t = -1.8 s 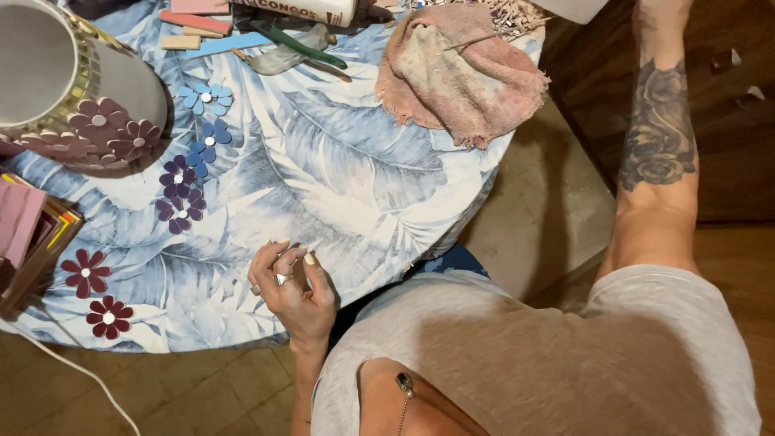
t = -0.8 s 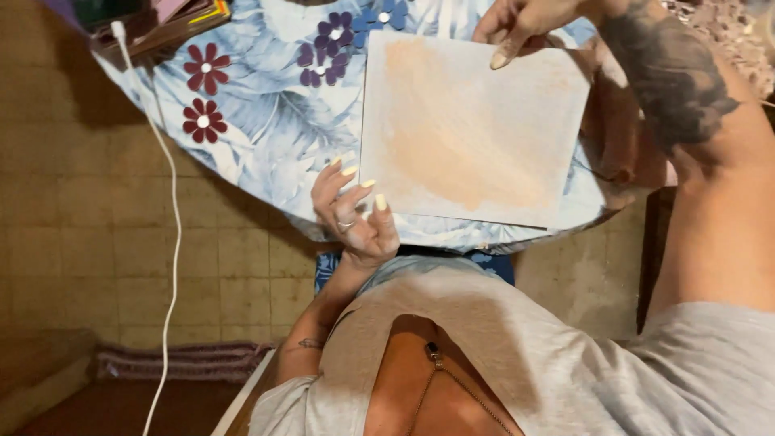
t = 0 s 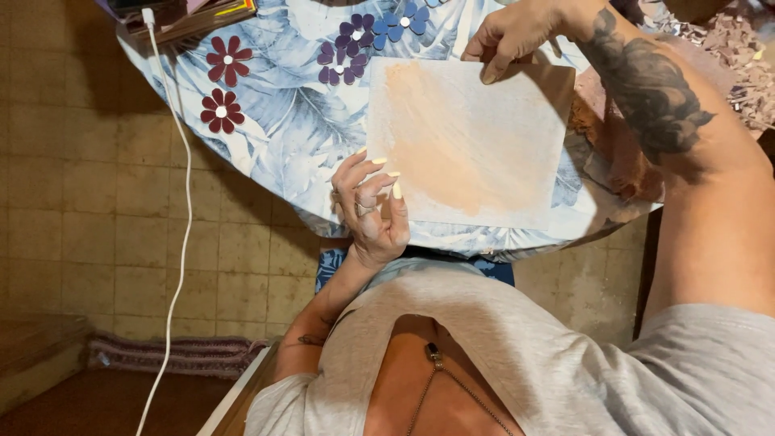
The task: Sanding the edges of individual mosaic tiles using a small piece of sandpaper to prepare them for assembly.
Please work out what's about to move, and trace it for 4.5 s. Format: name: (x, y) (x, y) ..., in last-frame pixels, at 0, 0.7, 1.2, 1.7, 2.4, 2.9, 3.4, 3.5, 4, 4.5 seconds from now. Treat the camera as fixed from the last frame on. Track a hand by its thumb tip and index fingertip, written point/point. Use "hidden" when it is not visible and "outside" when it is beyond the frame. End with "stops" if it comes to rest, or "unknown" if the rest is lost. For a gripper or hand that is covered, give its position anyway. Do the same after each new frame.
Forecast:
small round white mosaic tile: (339, 69) (339, 69) (339, 69) (341, 76) (443, 155) stops
left hand: (394, 192)/(392, 178) (392, 170)/(390, 156) (337, 86)/(332, 73) (344, 85)/(330, 77) (440, 165)/(433, 157) (447, 167)/(444, 153) (439, 164)/(439, 151) (439, 164)/(439, 151) (440, 169)/(438, 161) (440, 169)/(438, 162)
right hand: (483, 85)/(498, 76) (488, 78)/(483, 55) (484, 112)/(483, 97) (490, 140)/(482, 135) (449, 149)/(443, 167) (450, 152)/(447, 162) (448, 150)/(443, 163) (448, 154)/(443, 167) stops

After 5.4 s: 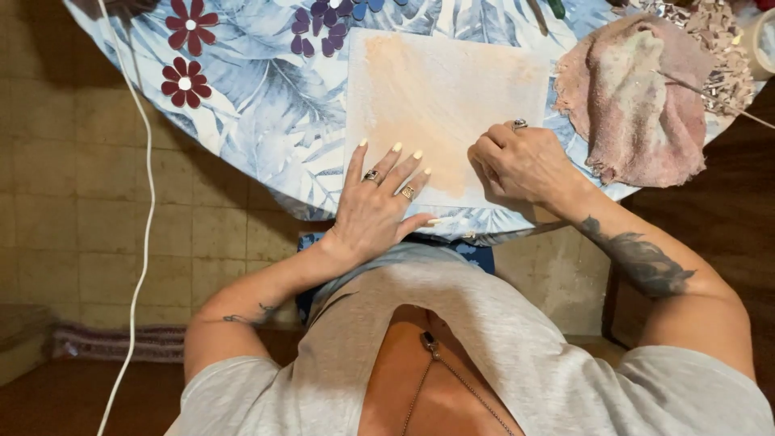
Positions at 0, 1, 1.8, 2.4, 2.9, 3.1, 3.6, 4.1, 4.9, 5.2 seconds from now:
left hand: (436, 214)/(426, 173) (445, 166)/(445, 154) (453, 180)/(439, 159) (435, 220)/(431, 170) (437, 227)/(433, 172) (438, 227)/(431, 172) (436, 207)/(432, 169) (448, 162)/(453, 137) (443, 196)/(437, 165) (436, 202)/(432, 163)
right hand: (479, 157)/(489, 160) (455, 152)/(454, 160) (455, 156)/(459, 163) (400, 80)/(406, 97) (459, 155)/(467, 150) (389, 72)/(399, 84) (498, 137)/(501, 137) (452, 147)/(456, 162) (491, 161)/(497, 159) (382, 51)/(397, 63)

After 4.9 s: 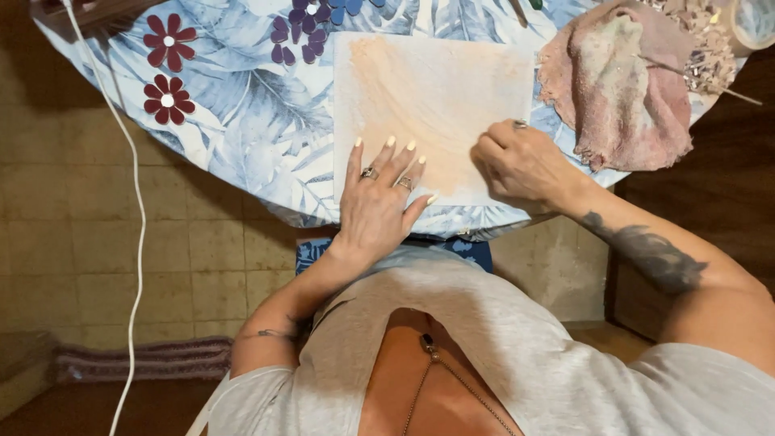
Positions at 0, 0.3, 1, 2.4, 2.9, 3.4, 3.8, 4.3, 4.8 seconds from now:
small round white mosaic tile: hidden hidden (439, 140) hidden (455, 134) (446, 147) hidden hidden hidden
left hand: (431, 193)/(424, 163) (425, 200)/(419, 161) (428, 163)/(428, 131) (433, 200)/(422, 159) (435, 159)/(434, 122) (443, 159)/(444, 138) (448, 183)/(438, 153) (432, 196)/(427, 158) (449, 214)/(426, 158)
right hand: (477, 155)/(484, 152) (359, 52)/(376, 63) (441, 142)/(449, 152) (382, 92)/(399, 88) (462, 134)/(460, 144) (454, 138)/(452, 161) (485, 154)/(495, 154) (377, 62)/(396, 76) (413, 107)/(426, 114)

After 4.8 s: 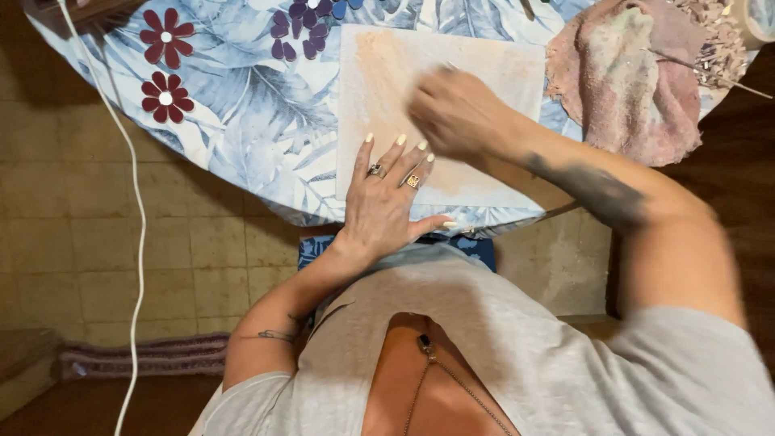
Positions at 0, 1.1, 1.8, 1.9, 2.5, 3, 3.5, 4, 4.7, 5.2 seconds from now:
left hand: (454, 217)/(430, 160) (448, 218)/(428, 161) (444, 150)/(443, 146) (444, 149)/(441, 150) (446, 196)/(435, 154) (442, 203)/(431, 155) (443, 205)/(432, 153) (446, 187)/(435, 146) (455, 166)/(448, 146) (450, 190)/(440, 149)
right hand: (417, 108)/(429, 115) (476, 156)/(482, 144) (451, 130)/(450, 148) (454, 129)/(453, 148) (476, 146)/(483, 148) (446, 128)/(459, 132) (364, 44)/(391, 55) (507, 133)/(516, 130) (475, 151)/(488, 151) (370, 49)/(390, 56)

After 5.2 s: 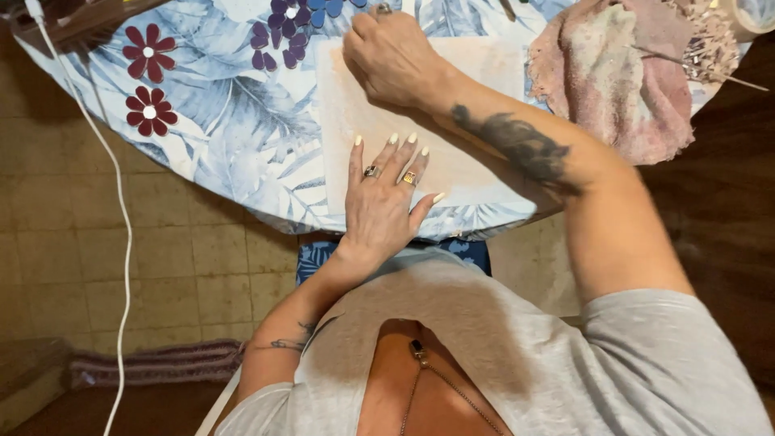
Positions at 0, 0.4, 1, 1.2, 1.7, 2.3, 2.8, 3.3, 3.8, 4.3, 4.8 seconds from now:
small round white mosaic tile: hidden hidden hidden hidden (431, 151) hidden hidden hidden (439, 134) (424, 141) hidden
left hand: (436, 195)/(425, 155) (436, 201)/(423, 156) (436, 204)/(423, 161) (426, 170)/(423, 136) (426, 165)/(432, 140) (424, 195)/(418, 159) (427, 204)/(415, 161) (426, 207)/(414, 162) (414, 163)/(415, 127) (418, 157)/(423, 135) (425, 189)/(418, 156)
right hand: (351, 58)/(372, 64) (458, 150)/(473, 148) (494, 141)/(496, 134) (457, 138)/(462, 145) (434, 145)/(438, 165) (428, 141)/(433, 139) (455, 158)/(468, 150) (348, 76)/(374, 78) (443, 135)/(451, 144) (425, 138)/(432, 159) (475, 153)/(485, 156)

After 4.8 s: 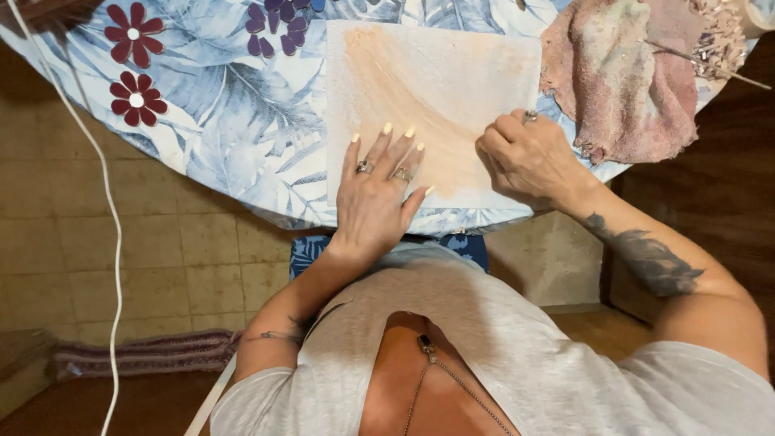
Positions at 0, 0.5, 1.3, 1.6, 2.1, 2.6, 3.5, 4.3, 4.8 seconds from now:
small round white mosaic tile: hidden hidden (386, 73) (386, 73) (425, 122) (428, 149) (429, 152) hidden hidden
left hand: (430, 184)/(423, 150) (429, 195)/(418, 153) (426, 203)/(416, 152) (428, 202)/(415, 154) (395, 162)/(389, 126) (424, 168)/(426, 136) (427, 164)/(426, 142) (427, 206)/(420, 157) (425, 193)/(422, 154)
right hand: (482, 147)/(492, 150) (399, 106)/(416, 110) (441, 32)/(465, 47) (401, 81)/(411, 63) (421, 131)/(431, 109) (424, 157)/(439, 137) (440, 147)/(427, 158) (382, 75)/(390, 88) (489, 137)/(497, 133)

